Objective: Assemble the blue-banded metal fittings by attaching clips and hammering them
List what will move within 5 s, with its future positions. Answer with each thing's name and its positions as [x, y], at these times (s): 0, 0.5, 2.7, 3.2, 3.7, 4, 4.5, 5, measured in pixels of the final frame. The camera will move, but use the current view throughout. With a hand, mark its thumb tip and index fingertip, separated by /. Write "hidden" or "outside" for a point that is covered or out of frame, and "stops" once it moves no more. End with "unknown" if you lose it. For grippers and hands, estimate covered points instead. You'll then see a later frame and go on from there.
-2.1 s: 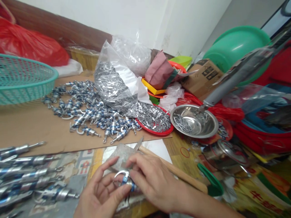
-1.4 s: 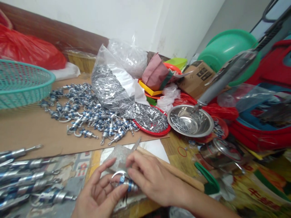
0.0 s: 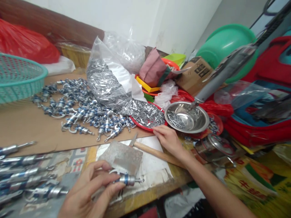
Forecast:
blue-banded metal fitting: [127, 179] [128, 176] hidden hidden [118, 177] [119, 176] [119, 176] [124, 177]
left hand: [119, 183]/[120, 180] [123, 177]/[123, 164] unknown
right hand: [153, 133]/[148, 131] [144, 136]/[138, 138] [142, 119]/[142, 116] [138, 139]/[136, 140] [120, 167]/[114, 167] [121, 166]/[117, 168] [122, 170]/[117, 169] [145, 150]/[145, 143]

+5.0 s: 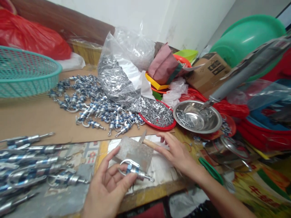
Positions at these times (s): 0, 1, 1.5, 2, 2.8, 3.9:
wooden-handled hammer: [165, 153] [174, 154] stops
blue-banded metal fitting: [95, 125] [95, 125] [91, 125] [99, 127] [127, 159] [130, 166]
right hand: [154, 147]/[154, 140] [172, 159]/[165, 145] [156, 121]/[156, 116] [157, 116]/[157, 113] [135, 157]/[130, 159] [144, 178]/[131, 174]

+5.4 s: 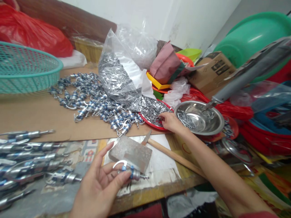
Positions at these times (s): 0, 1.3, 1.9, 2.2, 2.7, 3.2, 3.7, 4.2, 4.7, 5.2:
wooden-handled hammer: [173, 155] [173, 155] [170, 163] [173, 175] [169, 151] [168, 148] stops
blue-banded metal fitting: [132, 173] [131, 172] [133, 171] [133, 173] [133, 169] [133, 165] [127, 160] [130, 165] [128, 167] [131, 172]
left hand: [132, 168]/[112, 144] [130, 169]/[112, 146] [131, 168]/[111, 146] [131, 168]/[110, 146] [127, 168]/[125, 169] [128, 165]/[130, 165] [129, 164]/[129, 155] [126, 166]/[127, 166] [132, 172]/[124, 153] [133, 171]/[124, 148]
right hand: [158, 118]/[157, 116] [145, 147]/[141, 145] [169, 174]/[153, 157] [170, 177]/[152, 161] [155, 136]/[151, 134] [155, 119]/[155, 116] [131, 162]/[127, 165] [142, 177]/[133, 173] [135, 178]/[131, 172] [166, 121]/[158, 116]

